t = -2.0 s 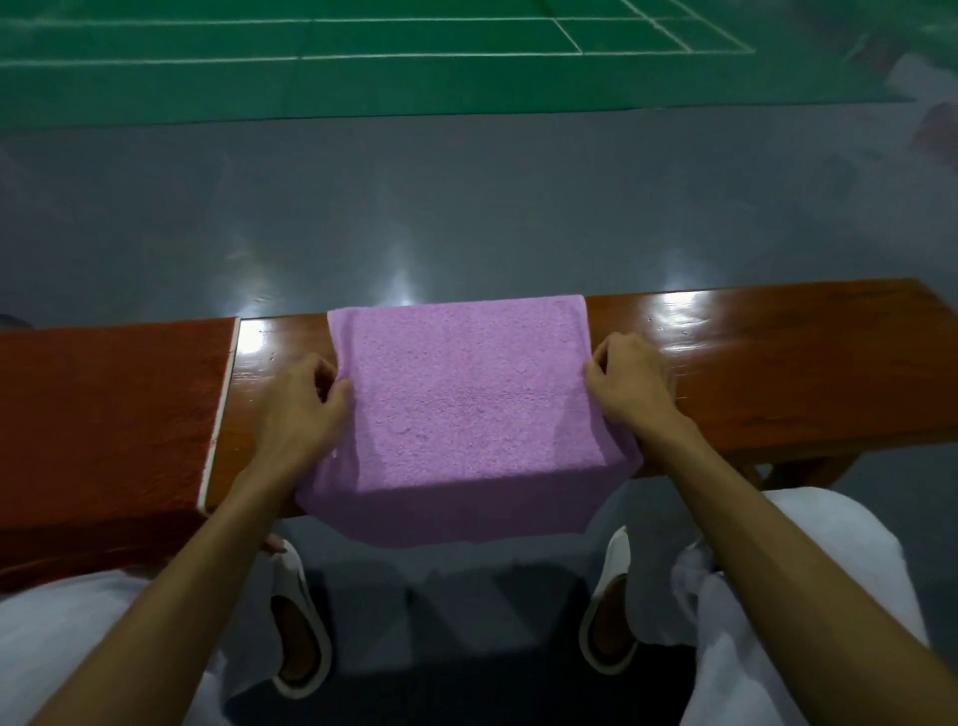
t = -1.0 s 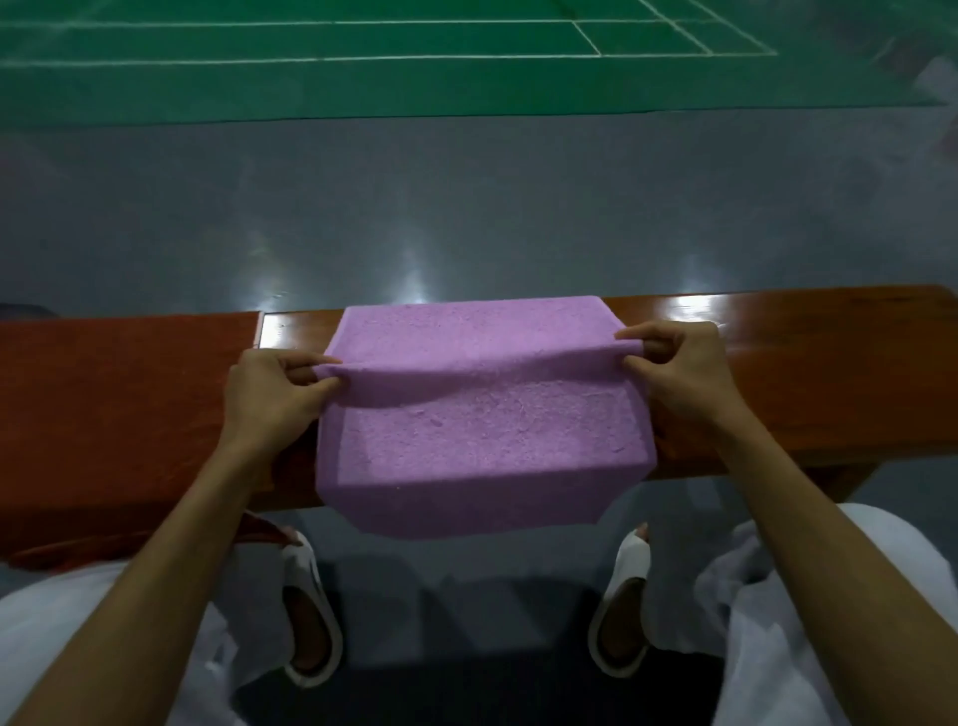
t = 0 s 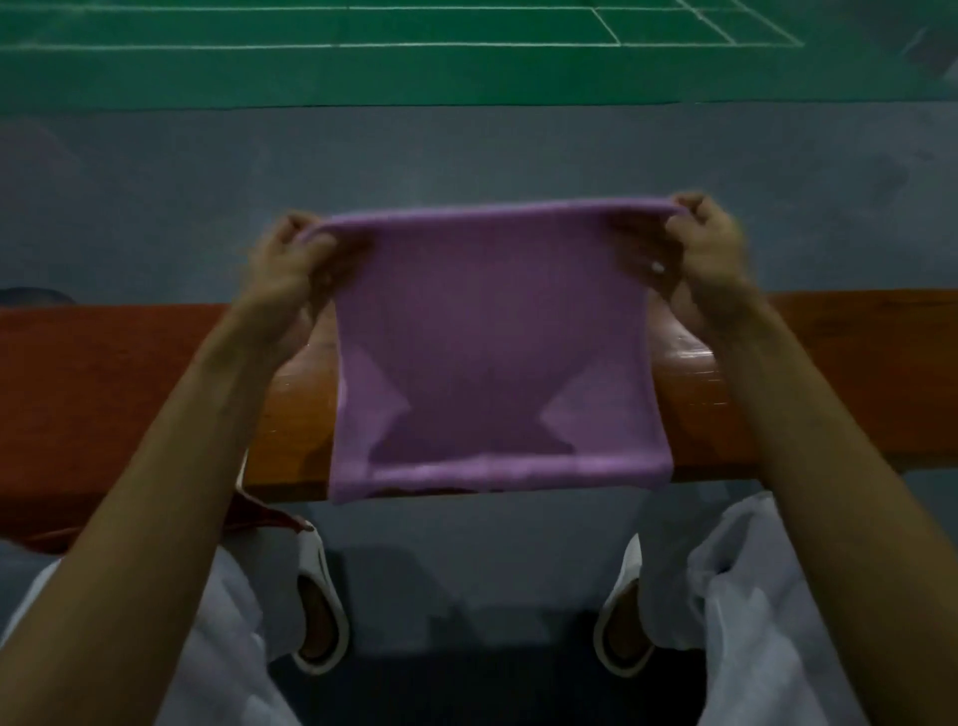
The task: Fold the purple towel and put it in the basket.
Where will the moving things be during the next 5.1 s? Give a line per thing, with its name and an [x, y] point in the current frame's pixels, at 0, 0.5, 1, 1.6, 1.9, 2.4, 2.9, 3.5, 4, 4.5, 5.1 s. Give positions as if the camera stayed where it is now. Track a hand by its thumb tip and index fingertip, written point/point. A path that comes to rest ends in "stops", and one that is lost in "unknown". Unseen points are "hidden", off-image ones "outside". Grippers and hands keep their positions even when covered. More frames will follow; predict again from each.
purple towel: [497, 341] [496, 307] [491, 394] [487, 394] [487, 394] [487, 394] [493, 396] [493, 396] [497, 390] [496, 351] [496, 370]
left hand: [338, 242]/[326, 238] [330, 324]/[331, 314] [311, 493]/[318, 499] [465, 361]/[475, 344] [460, 381]/[434, 335] [377, 376]/[359, 344] [363, 374]/[340, 387] [352, 389]/[354, 338] [335, 361]/[341, 338] [315, 304]/[323, 305] [345, 437]/[353, 418]
right hand: [663, 226]/[671, 209] [666, 295]/[662, 286] [666, 460]/[670, 469] [496, 375]/[498, 340] [486, 387]/[500, 335] [579, 363]/[605, 325] [606, 349]/[626, 366] [616, 364]/[620, 316] [634, 340]/[628, 309] [655, 274]/[655, 266] [638, 407]/[661, 400]

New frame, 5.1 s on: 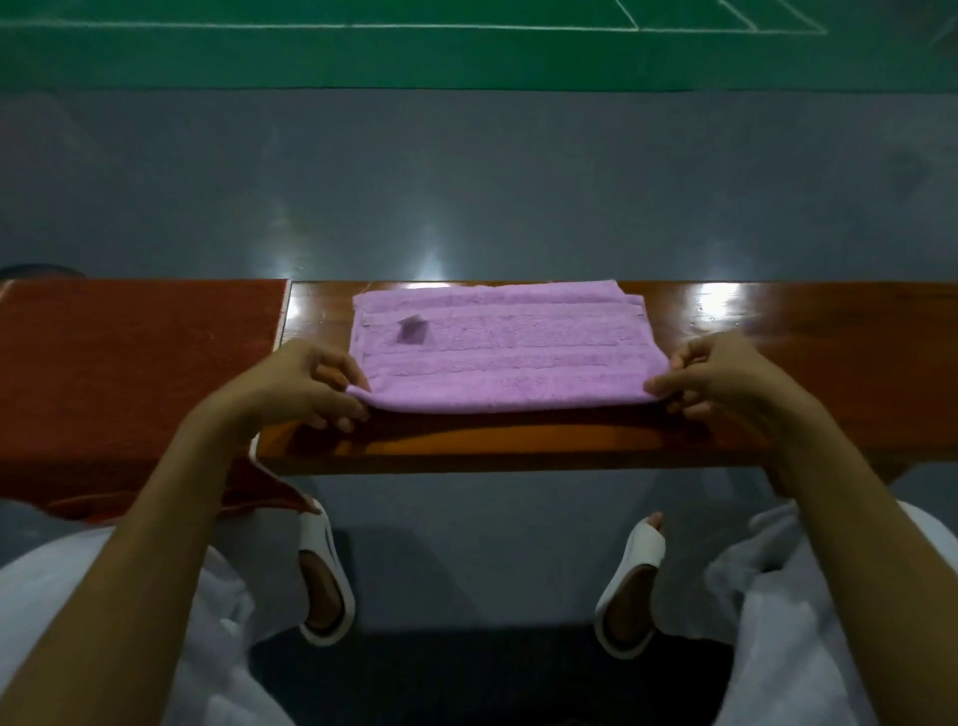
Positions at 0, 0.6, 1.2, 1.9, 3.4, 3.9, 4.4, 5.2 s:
purple towel: [506, 350] [504, 351] [504, 351] [514, 362] [503, 373] [503, 370] [503, 370] [507, 389]
left hand: [355, 412]/[364, 394] [473, 333]/[465, 298] [449, 343]/[396, 299] [453, 361]/[430, 323] [462, 348]/[449, 329] [509, 375]/[470, 318] [505, 379]/[463, 315] [478, 467]/[466, 406]
right hand: [647, 391]/[671, 384] [522, 344]/[534, 306] [567, 334]/[592, 294] [601, 332]/[630, 296] [526, 325]/[525, 307] [516, 352]/[524, 309] [535, 345]/[544, 302] [560, 467]/[551, 392]

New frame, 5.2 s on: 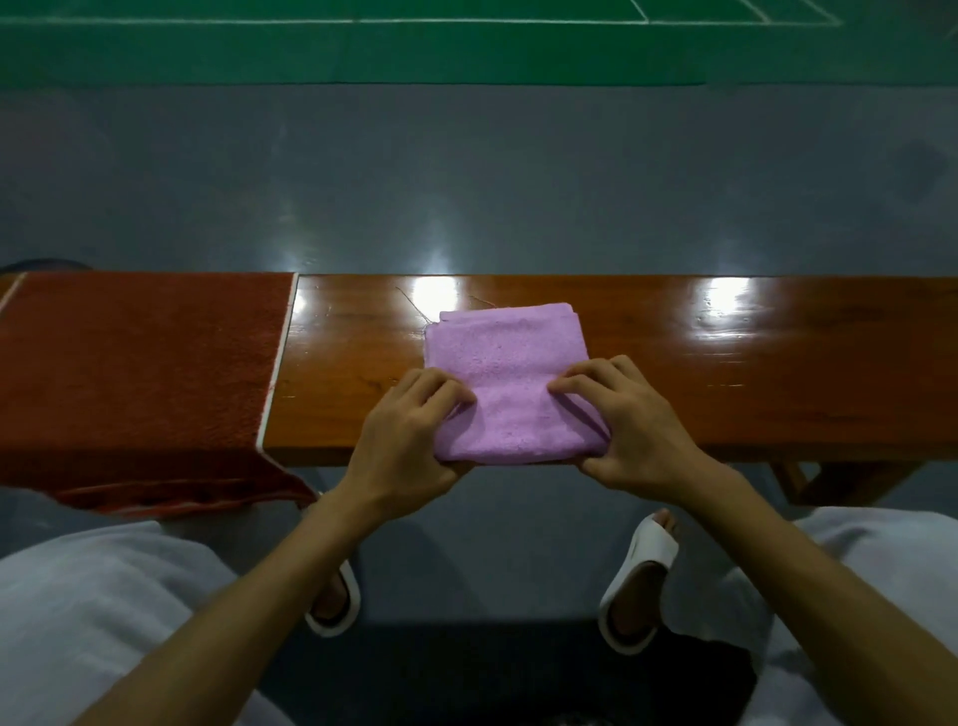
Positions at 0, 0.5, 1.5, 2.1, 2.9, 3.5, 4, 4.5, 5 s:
purple towel: [512, 383] [511, 371] [502, 355] [502, 355] [508, 359] [518, 346] [596, 339] [839, 357] outside
left hand: [482, 461]/[471, 399] [456, 359]/[457, 340] [499, 374]/[492, 330] [462, 368]/[453, 332] [449, 359]/[442, 330] [464, 360]/[470, 323] [522, 337]/[526, 307] [721, 340]/[730, 306] [953, 463]/outside
right hand: [564, 461]/[556, 386] [582, 366]/[565, 350] [510, 360]/[513, 311] [533, 373]/[547, 327] [558, 347]/[553, 321] [551, 352]/[549, 325] [634, 343]/[631, 314] [853, 363]/[846, 325] outside

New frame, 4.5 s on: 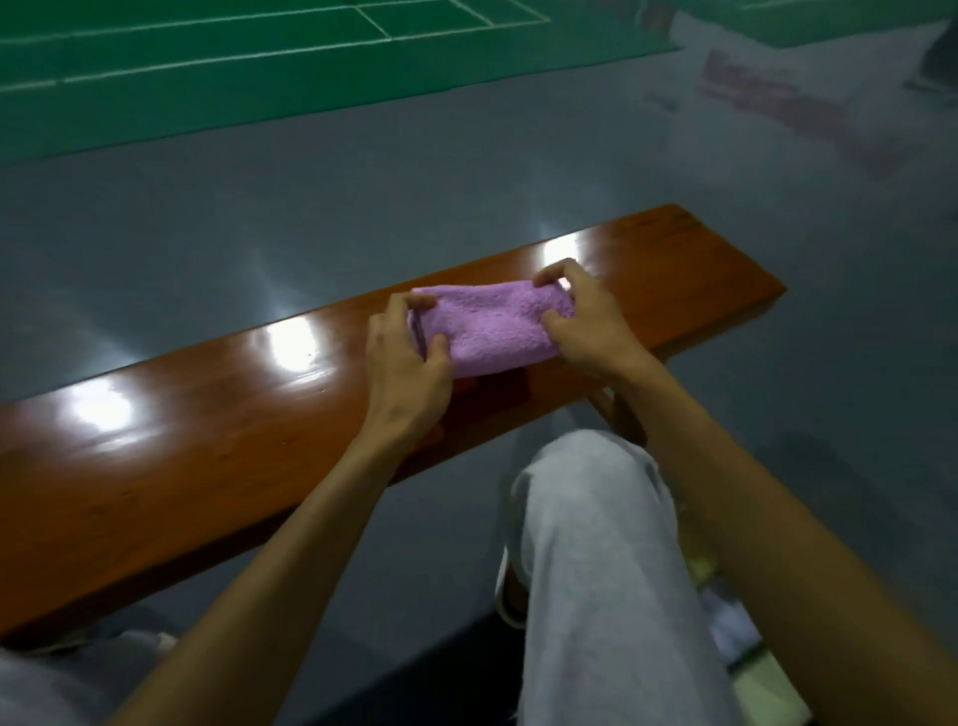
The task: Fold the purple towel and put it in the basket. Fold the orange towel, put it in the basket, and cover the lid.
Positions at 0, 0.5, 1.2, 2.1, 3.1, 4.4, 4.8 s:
purple towel: [491, 326] [728, 362] [822, 622] [790, 680] [857, 698] hidden hidden
left hand: [440, 333]/[435, 300] [637, 370]/[638, 329] [772, 632]/[754, 597] outside/[784, 720] [703, 450]/[702, 407] outside outside
right hand: [550, 314]/[535, 285] [748, 359]/[730, 324] [842, 632]/[814, 595] [815, 669]/[819, 654] [716, 445]/[720, 421] outside [19, 454]/[45, 436]

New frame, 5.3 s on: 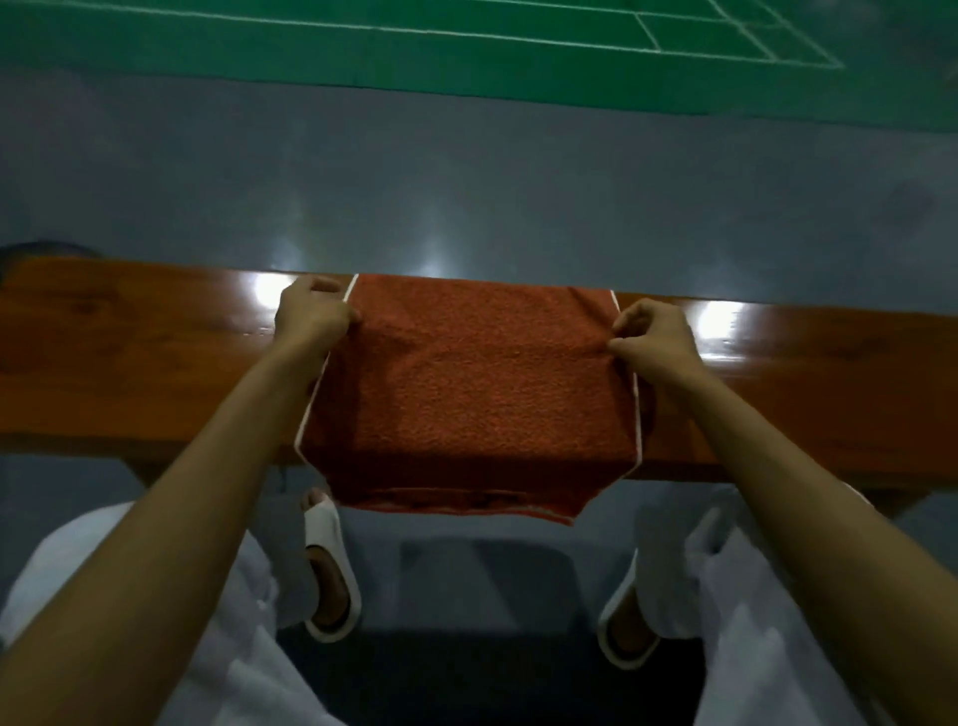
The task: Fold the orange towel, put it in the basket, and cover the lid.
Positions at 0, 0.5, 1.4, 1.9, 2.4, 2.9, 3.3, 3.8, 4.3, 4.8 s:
orange towel with white edges: [476, 389] [555, 395] [550, 393] [551, 388] [554, 389] [557, 388] [560, 385] [568, 245] [561, 281] [540, 368]
left hand: [360, 323]/[342, 297] [418, 349]/[397, 333] [428, 361]/[400, 344] [412, 333]/[409, 340] [420, 371]/[432, 338] [406, 339]/[417, 327] [400, 309]/[410, 315] [382, 128]/[403, 112] [391, 290]/[400, 282] [376, 432]/[383, 438]
right hand: [616, 353]/[616, 336] [683, 359]/[689, 347] [671, 354]/[693, 350] [681, 342]/[687, 337] [678, 379]/[677, 347] [696, 346]/[697, 327] [724, 318]/[711, 318] [771, 141]/[752, 128] [723, 287]/[718, 281] [694, 422]/[695, 434]

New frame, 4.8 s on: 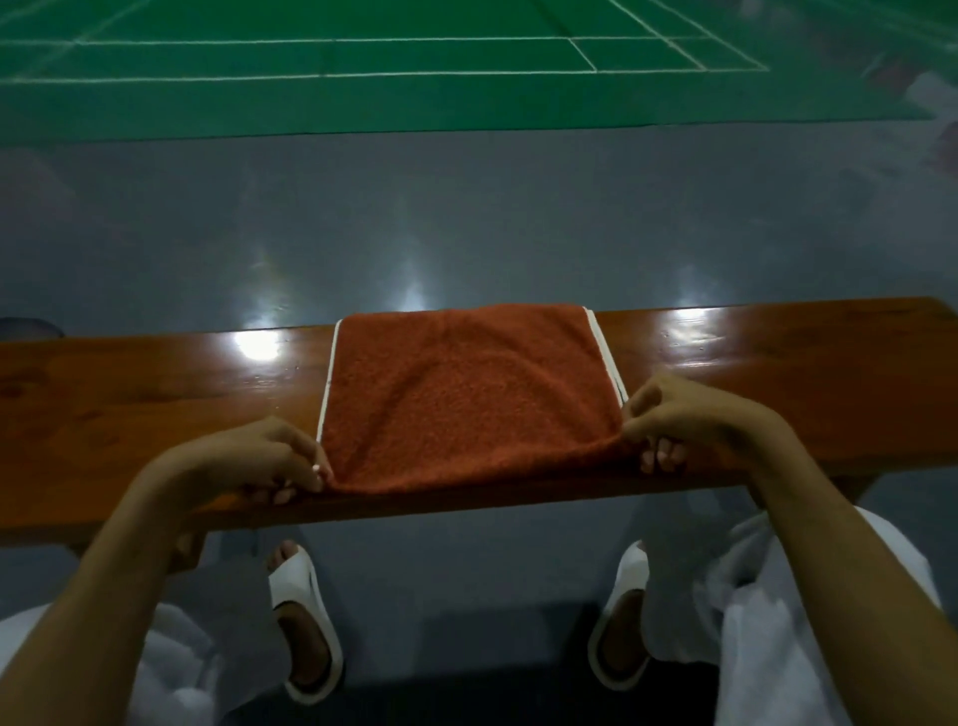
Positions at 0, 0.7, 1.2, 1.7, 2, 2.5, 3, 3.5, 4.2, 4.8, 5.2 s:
orange towel with white edges: [472, 401] [469, 414] [469, 414] [469, 414] [469, 414] [476, 412] [475, 413] [479, 418] [457, 322] [469, 400] [466, 402]
left hand: [313, 486]/[320, 491] [418, 398]/[415, 384] [415, 405]/[399, 358] [385, 413]/[361, 371] [344, 398]/[316, 389] [341, 379]/[337, 384] [342, 425]/[357, 384] [321, 369]/[327, 343] [291, 338]/[295, 350] [342, 384]/[323, 375] [345, 375]/[341, 361]
right hand: [630, 437]/[631, 448] [524, 378]/[529, 388] [480, 396]/[491, 346] [551, 384]/[577, 347] [578, 375]/[603, 355] [597, 350]/[604, 360] [594, 392]/[585, 356] [613, 348]/[612, 317] [614, 305]/[626, 323] [588, 361]/[613, 349] [574, 368]/[569, 331]

